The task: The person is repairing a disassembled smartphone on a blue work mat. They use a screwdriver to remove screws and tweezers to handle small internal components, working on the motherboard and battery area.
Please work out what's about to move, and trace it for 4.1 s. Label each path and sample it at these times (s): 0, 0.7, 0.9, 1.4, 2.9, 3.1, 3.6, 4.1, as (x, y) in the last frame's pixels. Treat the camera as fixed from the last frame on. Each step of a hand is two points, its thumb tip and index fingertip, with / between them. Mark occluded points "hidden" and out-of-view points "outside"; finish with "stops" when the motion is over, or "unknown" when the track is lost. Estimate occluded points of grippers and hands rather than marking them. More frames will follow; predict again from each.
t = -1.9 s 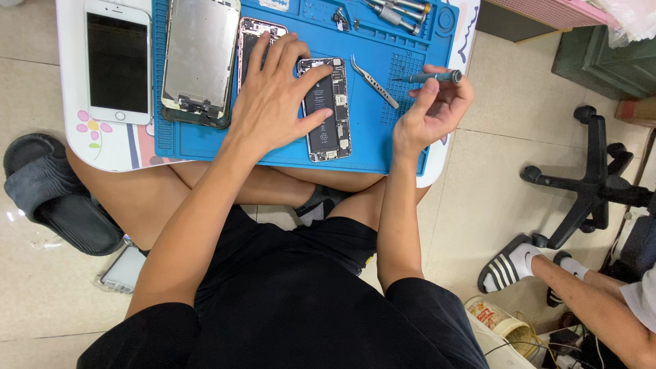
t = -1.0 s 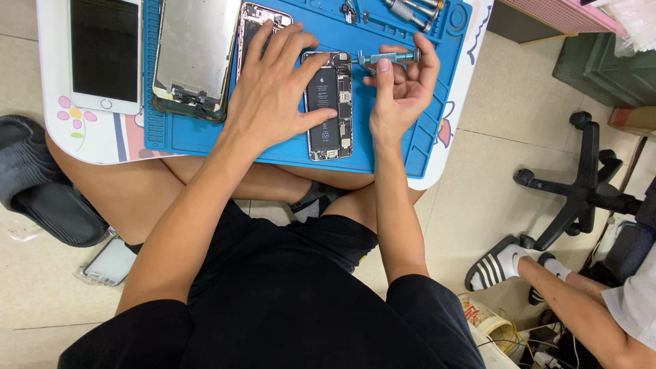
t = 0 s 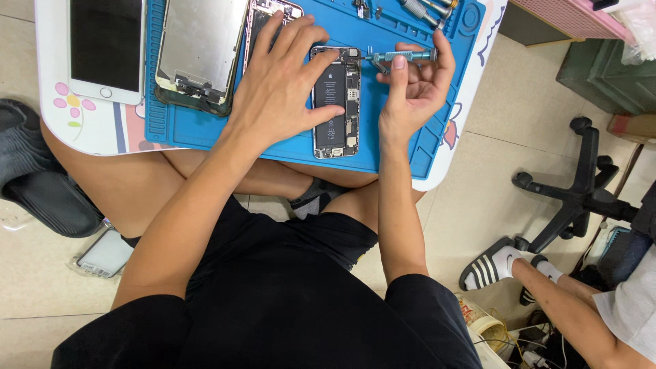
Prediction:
blue precision screwdriver: (400, 56) outside outside outside outside outside (449, 50) (444, 72)
left hand: (341, 109)/(333, 52) (342, 99)/(338, 51) (340, 73)/(337, 39) (348, 3)/outside outside outside (358, 18)/(353, 15) (354, 26)/(353, 22)
right hand: (403, 57)/(440, 36) outside outside outside outside outside (469, 43)/(497, 21) (445, 70)/(474, 57)

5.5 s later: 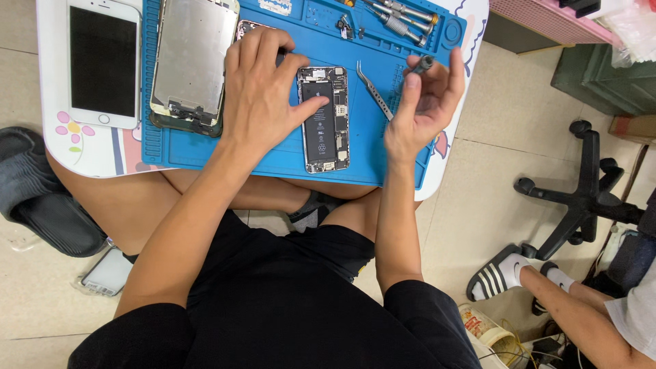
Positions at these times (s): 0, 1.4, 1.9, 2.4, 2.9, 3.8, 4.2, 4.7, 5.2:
blue precision screwdriver: (413, 73) (402, 50) (398, 49) (399, 47) (376, 46) (370, 49) (366, 52) stops
opened phone body with black battery and motherboard: (325, 119) (336, 120) (341, 111) (340, 109) stops
left hand: (326, 100)/(302, 63) (321, 176)/(331, 90) (328, 162)/(327, 95) stops
right hand: (416, 76)/(455, 54) (422, 48)/(444, 28) (392, 49)/(433, 29) (401, 46)/(432, 29) (373, 54)/(395, 38) (373, 54)/(395, 41) (359, 54)/(389, 42) (365, 53)/(387, 40) (368, 51)/(387, 38)

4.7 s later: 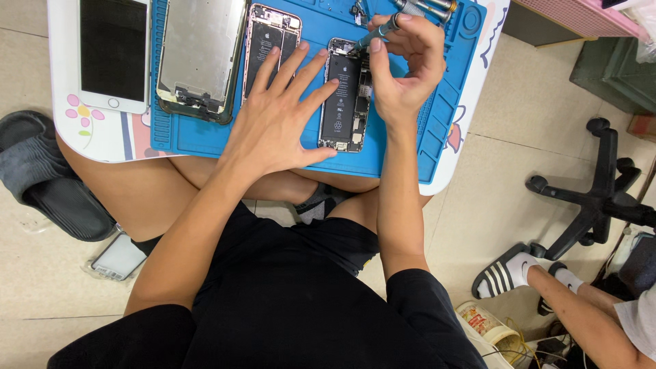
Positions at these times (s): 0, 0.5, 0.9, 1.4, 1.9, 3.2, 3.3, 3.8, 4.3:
right hand: (378, 39)/(401, 24) (380, 36)/(401, 22) (380, 33)/(402, 26) (364, 33)/(392, 19) (361, 34)/(401, 9) (374, 37)/(400, 21) (373, 40)/(394, 23) (380, 33)/(404, 24) (377, 33)/(399, 28)

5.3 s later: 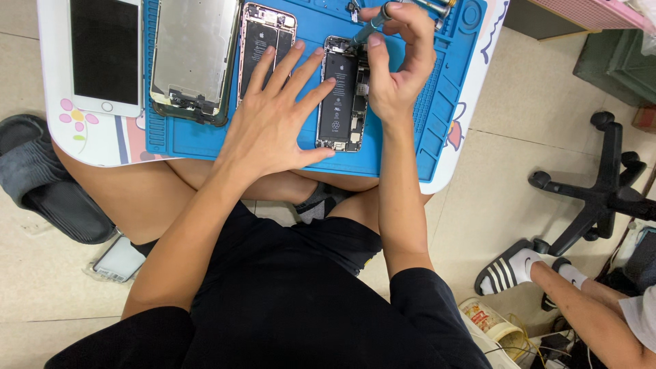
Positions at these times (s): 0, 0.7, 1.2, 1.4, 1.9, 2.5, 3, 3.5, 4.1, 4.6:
blue precision screwdriver: (369, 29) (374, 29) (374, 23) (381, 25) (379, 27) (369, 28) (364, 29) (349, 31) (352, 30) (362, 27)
right hand: (378, 34)/(388, 12) (367, 29)/(395, 18) (363, 29)/(396, 8) (372, 28)/(408, 10) (369, 31)/(407, 14) (357, 33)/(392, 19) (354, 35)/(385, 23) (353, 35)/(369, 17) (350, 31)/(368, 16) (352, 27)/(382, 17)

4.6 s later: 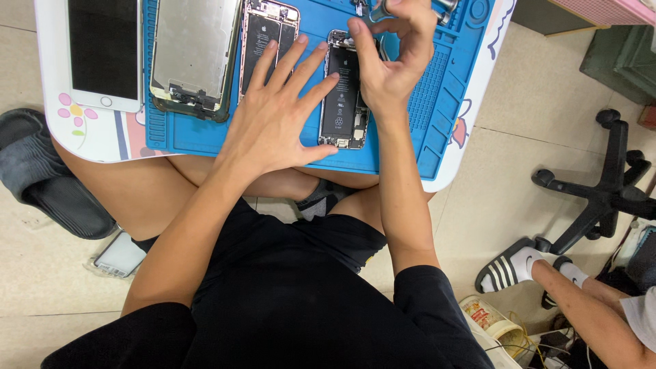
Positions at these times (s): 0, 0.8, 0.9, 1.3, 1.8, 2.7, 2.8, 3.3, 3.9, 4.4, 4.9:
blue precision screwdriver: (369, 19) (369, 23) (371, 21) (368, 22) (364, 22) (364, 21) (363, 21) (367, 19) (370, 20) (394, 19) (387, 6)
right hand: (358, 19)/(389, 9) (356, 23)/(393, 11) (362, 17)/(394, 8) (353, 23)/(385, 11) (355, 25)/(383, 10) (357, 27)/(383, 5) (353, 24)/(379, 7) (360, 23)/(385, 9) (362, 22)/(396, 6) (397, 16)/(439, 4) (386, 9)/(423, 20)

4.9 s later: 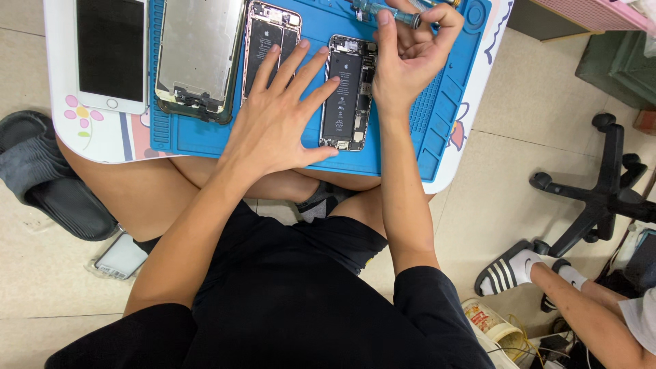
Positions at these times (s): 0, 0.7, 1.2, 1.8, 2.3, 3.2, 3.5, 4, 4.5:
blue precision screwdriver: (387, 12) (388, 11) (392, 16) (390, 17) (397, 16) (405, 13) (409, 16) (382, 32) (375, 34)
left hand: (336, 151)/(338, 78) (339, 90)/(336, 58) (341, 2)/outside (338, 6)/(333, 5) (337, 4)/(333, 2) outside outside (350, 28)/(344, 20) (346, 28)/(343, 18)
right hand: (387, 15)/(422, 26) (395, 13)/(422, 23) (401, 13)/(428, 23) (399, 14)/(427, 23) (401, 13)/(430, 24) (416, 12)/(443, 16) (423, 13)/(449, 5) (390, 28)/(409, 16) (382, 32)/(399, 22)

